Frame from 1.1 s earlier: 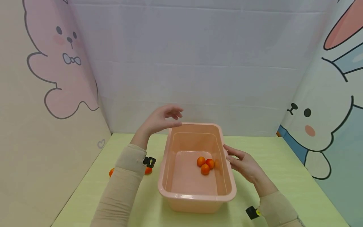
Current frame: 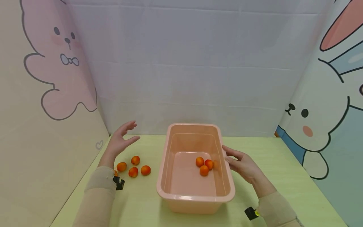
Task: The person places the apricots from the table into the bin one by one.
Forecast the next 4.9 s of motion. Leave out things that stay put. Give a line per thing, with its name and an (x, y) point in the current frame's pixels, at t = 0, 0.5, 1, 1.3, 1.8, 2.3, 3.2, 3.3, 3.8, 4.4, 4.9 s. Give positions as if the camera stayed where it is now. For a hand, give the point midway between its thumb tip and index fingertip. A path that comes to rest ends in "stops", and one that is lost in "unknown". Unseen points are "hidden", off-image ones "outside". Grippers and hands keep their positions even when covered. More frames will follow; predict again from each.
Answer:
orange apricot: (114, 174) (114, 174) (114, 174) (114, 174) (114, 174) (112, 175) (117, 166) (118, 163) (124, 153) (144, 139) (162, 125)
left hand: (136, 129) (122, 145) (114, 159) (113, 166) (113, 172) (113, 174) (117, 165) (118, 162) (124, 152) (144, 138) (162, 125)

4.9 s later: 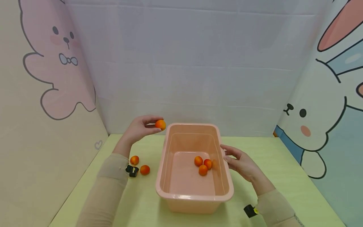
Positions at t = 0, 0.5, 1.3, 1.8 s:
orange apricot: (161, 125) (180, 114) (201, 128) (203, 136)
left hand: (161, 125) (181, 114) (201, 128) (203, 135)

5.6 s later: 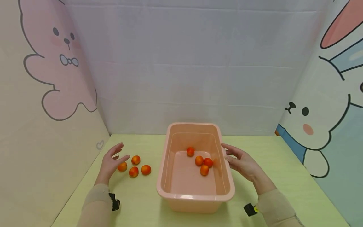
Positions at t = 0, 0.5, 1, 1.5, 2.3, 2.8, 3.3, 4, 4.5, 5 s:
yellow-orange apricot: (123, 166) (123, 166) (123, 166) (122, 167) (129, 152) (140, 146) (154, 140) (186, 116) (206, 116) (207, 132)
left hand: (125, 149) (122, 159) (122, 163) (123, 166) (130, 152) (140, 146) (155, 139) (187, 117) (207, 116) (208, 133)

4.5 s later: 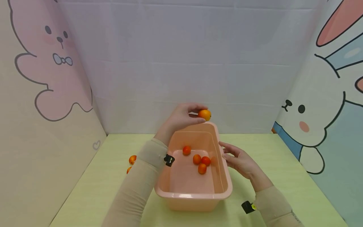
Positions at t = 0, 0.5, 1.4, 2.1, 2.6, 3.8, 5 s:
yellow-orange apricot: (205, 115) (205, 131) (205, 156) (209, 194) stops
left hand: (205, 116) (206, 132) (206, 157) (212, 155) (212, 139) (162, 123) (135, 164)

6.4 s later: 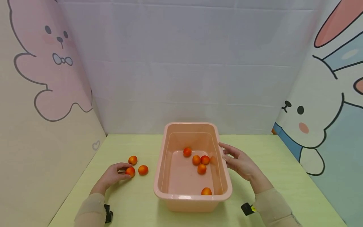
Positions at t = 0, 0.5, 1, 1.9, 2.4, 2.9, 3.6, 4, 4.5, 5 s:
red-orange apricot: (130, 172) (133, 162) (139, 148) (166, 124) (183, 113) (201, 117) (200, 130) (199, 134) (200, 137) (204, 154)
left hand: (131, 172) (133, 162) (139, 148) (166, 125) (183, 114) (202, 117) (202, 130) (200, 134) (200, 135) (205, 117)

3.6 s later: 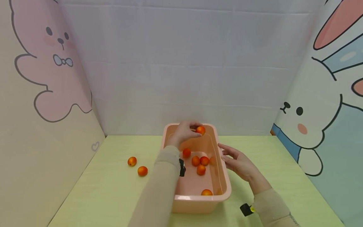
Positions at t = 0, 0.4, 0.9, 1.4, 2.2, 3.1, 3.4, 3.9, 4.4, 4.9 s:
red-orange apricot: (200, 131) (199, 135) (199, 138) (204, 155) stops
left hand: (201, 131) (199, 135) (200, 136) (205, 118) (190, 105) (156, 129) (154, 139) (147, 154) (146, 166) (144, 169)

